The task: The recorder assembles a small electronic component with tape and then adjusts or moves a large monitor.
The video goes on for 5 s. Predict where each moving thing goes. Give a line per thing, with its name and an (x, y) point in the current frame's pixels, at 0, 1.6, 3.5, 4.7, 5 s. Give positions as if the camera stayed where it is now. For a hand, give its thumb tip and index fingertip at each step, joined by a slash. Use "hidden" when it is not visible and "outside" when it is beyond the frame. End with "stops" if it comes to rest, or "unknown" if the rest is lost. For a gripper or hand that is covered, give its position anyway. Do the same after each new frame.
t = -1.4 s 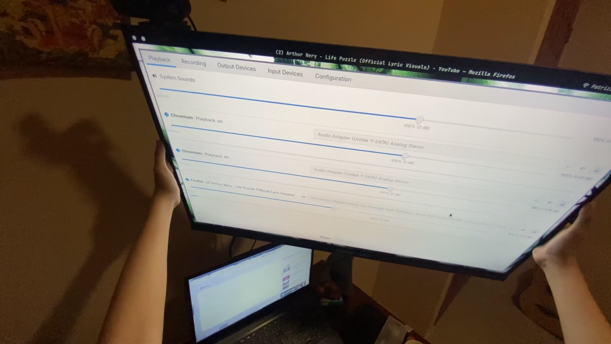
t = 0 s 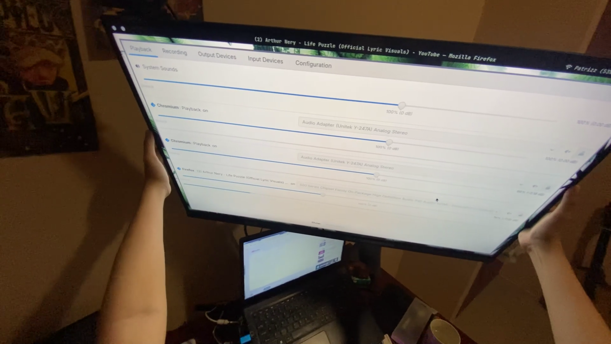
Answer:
large black-framed monitor: (353, 145) (346, 149) (353, 135) (346, 135) (347, 136)
left hand: (146, 133)/(163, 125) (145, 132)/(160, 126) (150, 145)/(170, 134) (151, 133)/(165, 125) (152, 130)/(160, 124)
right hand: (572, 186)/(551, 168) (554, 190)/(533, 176) (563, 154)/(545, 135) (541, 172)/(532, 155) (543, 179)/(540, 161)

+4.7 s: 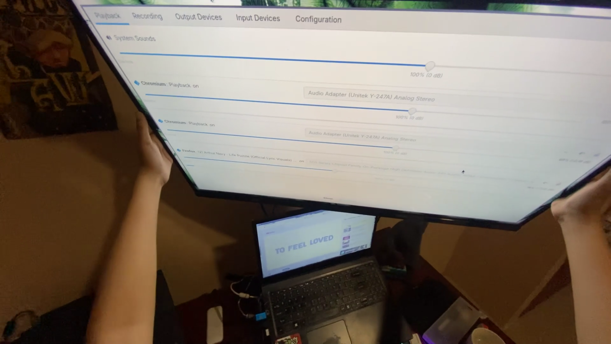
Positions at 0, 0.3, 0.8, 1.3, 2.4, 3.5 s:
left hand: (137, 117)/(157, 107) (139, 113)/(153, 106) (143, 115)/(158, 103) (142, 118)/(168, 109) (145, 121)/(167, 106) (153, 115)/(159, 102)
right hand: outside/(597, 136) outside/(608, 142) (607, 161)/(597, 139) (597, 160)/(576, 137) (607, 152)/(610, 127) outside/(608, 133)

